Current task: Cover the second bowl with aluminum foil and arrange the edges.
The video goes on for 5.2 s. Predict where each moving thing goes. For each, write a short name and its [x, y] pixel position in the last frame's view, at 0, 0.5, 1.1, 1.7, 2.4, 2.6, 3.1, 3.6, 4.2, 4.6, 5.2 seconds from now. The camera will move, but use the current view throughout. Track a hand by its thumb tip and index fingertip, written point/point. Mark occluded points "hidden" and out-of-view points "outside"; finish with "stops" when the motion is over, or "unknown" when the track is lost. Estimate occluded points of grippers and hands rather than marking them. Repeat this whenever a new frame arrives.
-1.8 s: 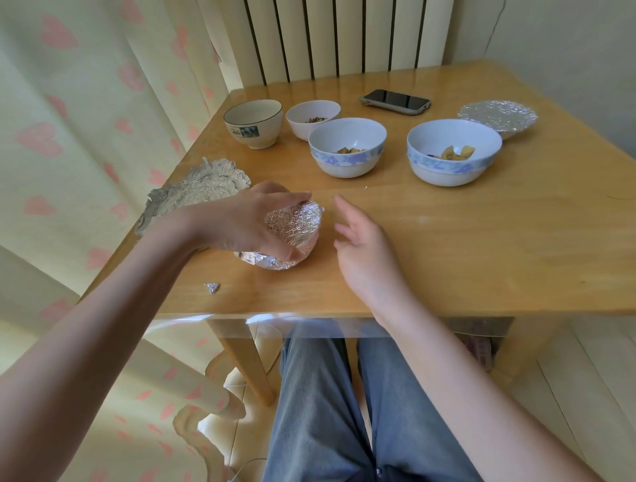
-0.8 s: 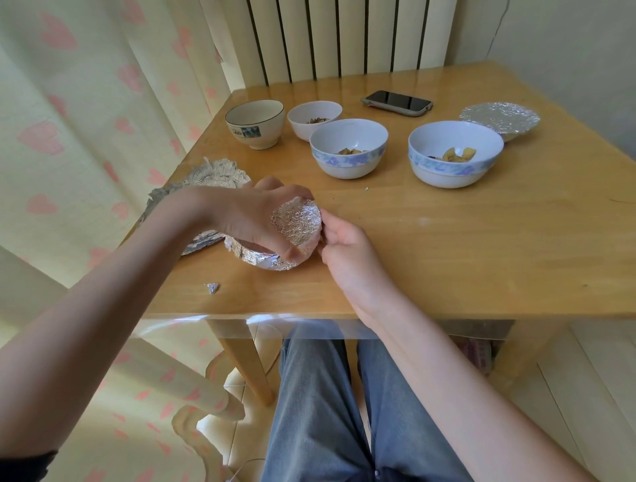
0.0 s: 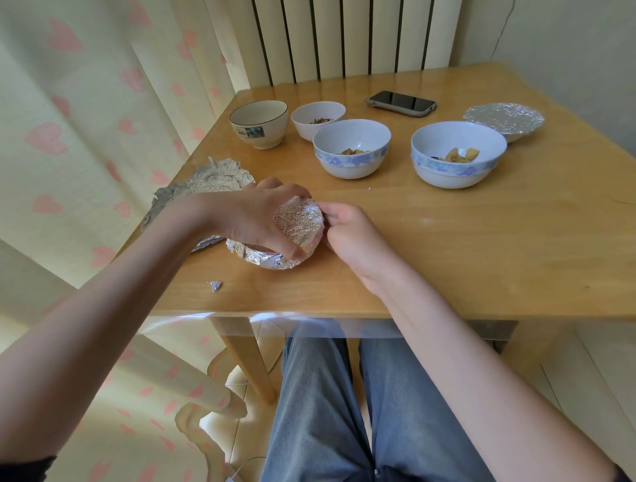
left hand: [305, 260]/[313, 199] [325, 255]/[300, 169] [294, 264]/[335, 208] [317, 258]/[320, 192] [283, 278]/[337, 234] [282, 277]/[334, 235] [282, 278]/[333, 236] [282, 280]/[334, 236] [280, 278]/[333, 235] [282, 279]/[336, 233] [283, 278]/[337, 229]
right hand: [332, 241]/[296, 210] [353, 251]/[343, 209] [323, 274]/[302, 261] [295, 278]/[312, 244] [321, 265]/[317, 261] [319, 256]/[316, 253] [312, 245]/[310, 248] [312, 245]/[312, 250] [320, 237]/[313, 250] [329, 261]/[318, 242] [295, 290]/[298, 240]

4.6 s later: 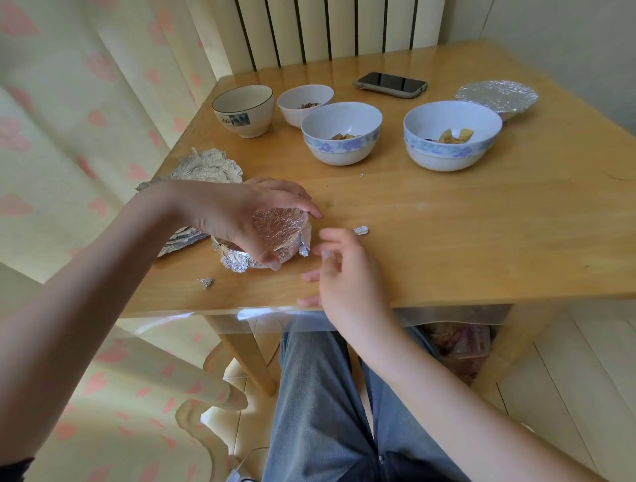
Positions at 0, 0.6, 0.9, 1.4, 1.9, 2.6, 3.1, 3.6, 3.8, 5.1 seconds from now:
left hand: [275, 274]/[330, 223] [277, 273]/[331, 219] [279, 272]/[332, 216] [280, 271]/[330, 215] [279, 273]/[328, 222] [278, 271]/[325, 205] [304, 264]/[302, 183] [288, 254]/[316, 213] [289, 255]/[310, 216] [265, 270]/[294, 193]
right hand: [324, 253]/[312, 233] [290, 284]/[290, 232] [299, 278]/[293, 220] [297, 289]/[321, 228] [292, 282]/[322, 233] [312, 265]/[312, 208] [317, 271]/[313, 216] [290, 292]/[292, 218] [323, 261]/[324, 222] [280, 243]/[300, 244]

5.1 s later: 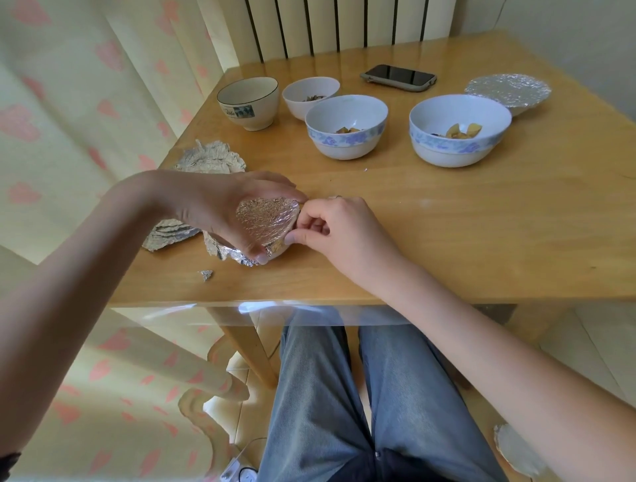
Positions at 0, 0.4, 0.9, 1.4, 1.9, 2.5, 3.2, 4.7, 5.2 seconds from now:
left hand: [264, 263]/[296, 187] [275, 264]/[317, 203] [272, 265]/[314, 207] [284, 254]/[308, 193] [290, 263]/[307, 170] [282, 264]/[315, 205] [294, 255]/[308, 204] [247, 264]/[294, 162] [243, 273]/[294, 187]
right hand: [280, 237]/[300, 238] [282, 231]/[321, 217] [297, 221]/[288, 205] [323, 229]/[294, 197] [291, 240]/[307, 214] [290, 228]/[304, 221] [296, 209]/[318, 198] [263, 269]/[292, 263] [249, 251]/[277, 266]

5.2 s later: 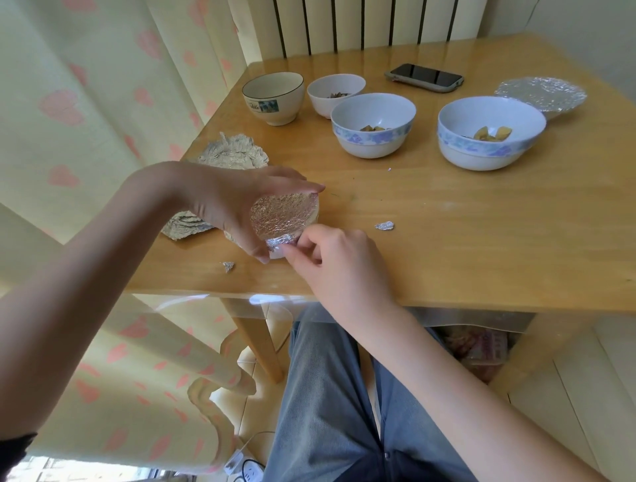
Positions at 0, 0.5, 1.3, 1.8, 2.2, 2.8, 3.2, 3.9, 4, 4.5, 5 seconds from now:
left hand: [265, 266]/[319, 183] [262, 264]/[324, 191] [267, 266]/[324, 192] [317, 254]/[317, 144] [234, 159]/[272, 170] [220, 171]/[263, 173] [208, 162]/[252, 159] [203, 166]/[253, 167] [192, 184]/[239, 174] [200, 187]/[240, 179] [205, 204]/[257, 186]
right hand: [275, 244]/[301, 261] [283, 248]/[319, 259] [300, 228]/[315, 233] [344, 221]/[336, 222] [298, 158]/[288, 169] [278, 140]/[284, 191] [305, 177]/[326, 156] [327, 176]/[328, 171] [358, 159]/[339, 158] [305, 133]/[288, 175] [338, 166]/[299, 189]

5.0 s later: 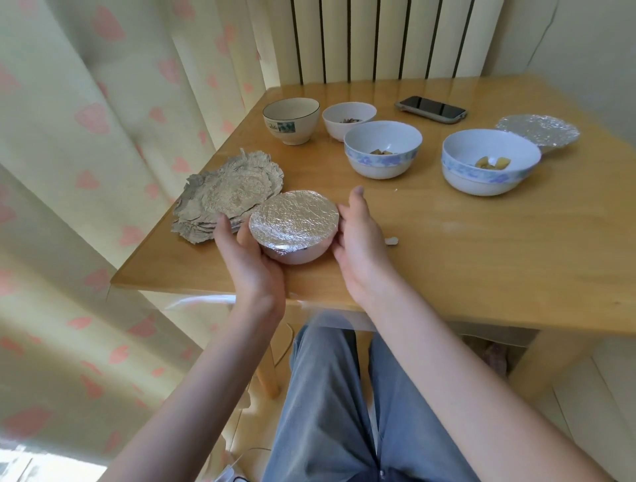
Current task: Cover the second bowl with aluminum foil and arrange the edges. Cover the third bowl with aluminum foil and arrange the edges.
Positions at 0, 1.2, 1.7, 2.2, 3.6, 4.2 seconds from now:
foil-covered pink bowl: [294, 225] [627, 182] [614, 179] stops
small plain white bowl: [348, 118] [348, 118] [348, 118] [348, 118] [334, 116] [309, 130]
left hand: [228, 211]/[274, 198] [593, 125]/outside [607, 147]/outside [623, 166]/[625, 180] [275, 179]/[255, 167] [259, 181]/[260, 195]
right hand: [350, 184]/[313, 203] outside outside outside [341, 126]/[345, 121] [333, 141]/[339, 146]

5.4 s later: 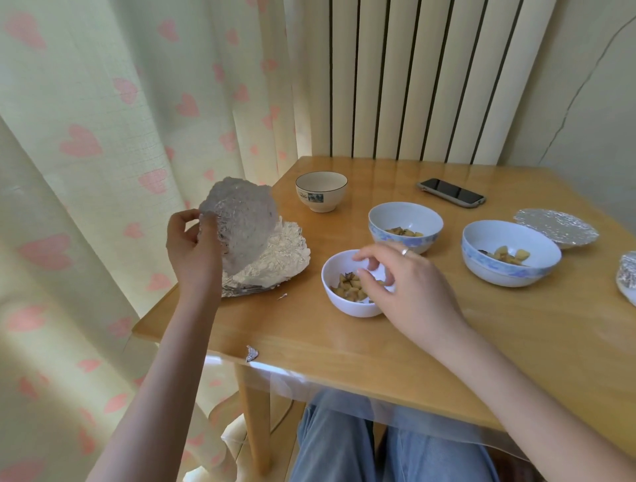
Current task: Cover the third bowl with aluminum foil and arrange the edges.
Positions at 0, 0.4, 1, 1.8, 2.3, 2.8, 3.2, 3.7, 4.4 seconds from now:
round aluminum foil sheet: [240, 221] [316, 249] [389, 281] [366, 281] [367, 283] [369, 281] [369, 281] [370, 283] [370, 291]
left hand: [209, 214]/[208, 218] [275, 227]/[278, 233] [309, 246]/[293, 226] [318, 270]/[324, 249] [326, 260]/[334, 249] [396, 314]/[339, 243] [388, 317]/[331, 240] [330, 251]/[308, 222] [334, 244]/[339, 238]
right hand: [359, 268]/[354, 259] [334, 224]/[335, 231] [407, 251]/[415, 252] [385, 252]/[390, 248] [386, 255]/[375, 248] [389, 251]/[377, 248] [391, 251]/[394, 281] [405, 230]/[396, 241] [360, 241]/[349, 246]

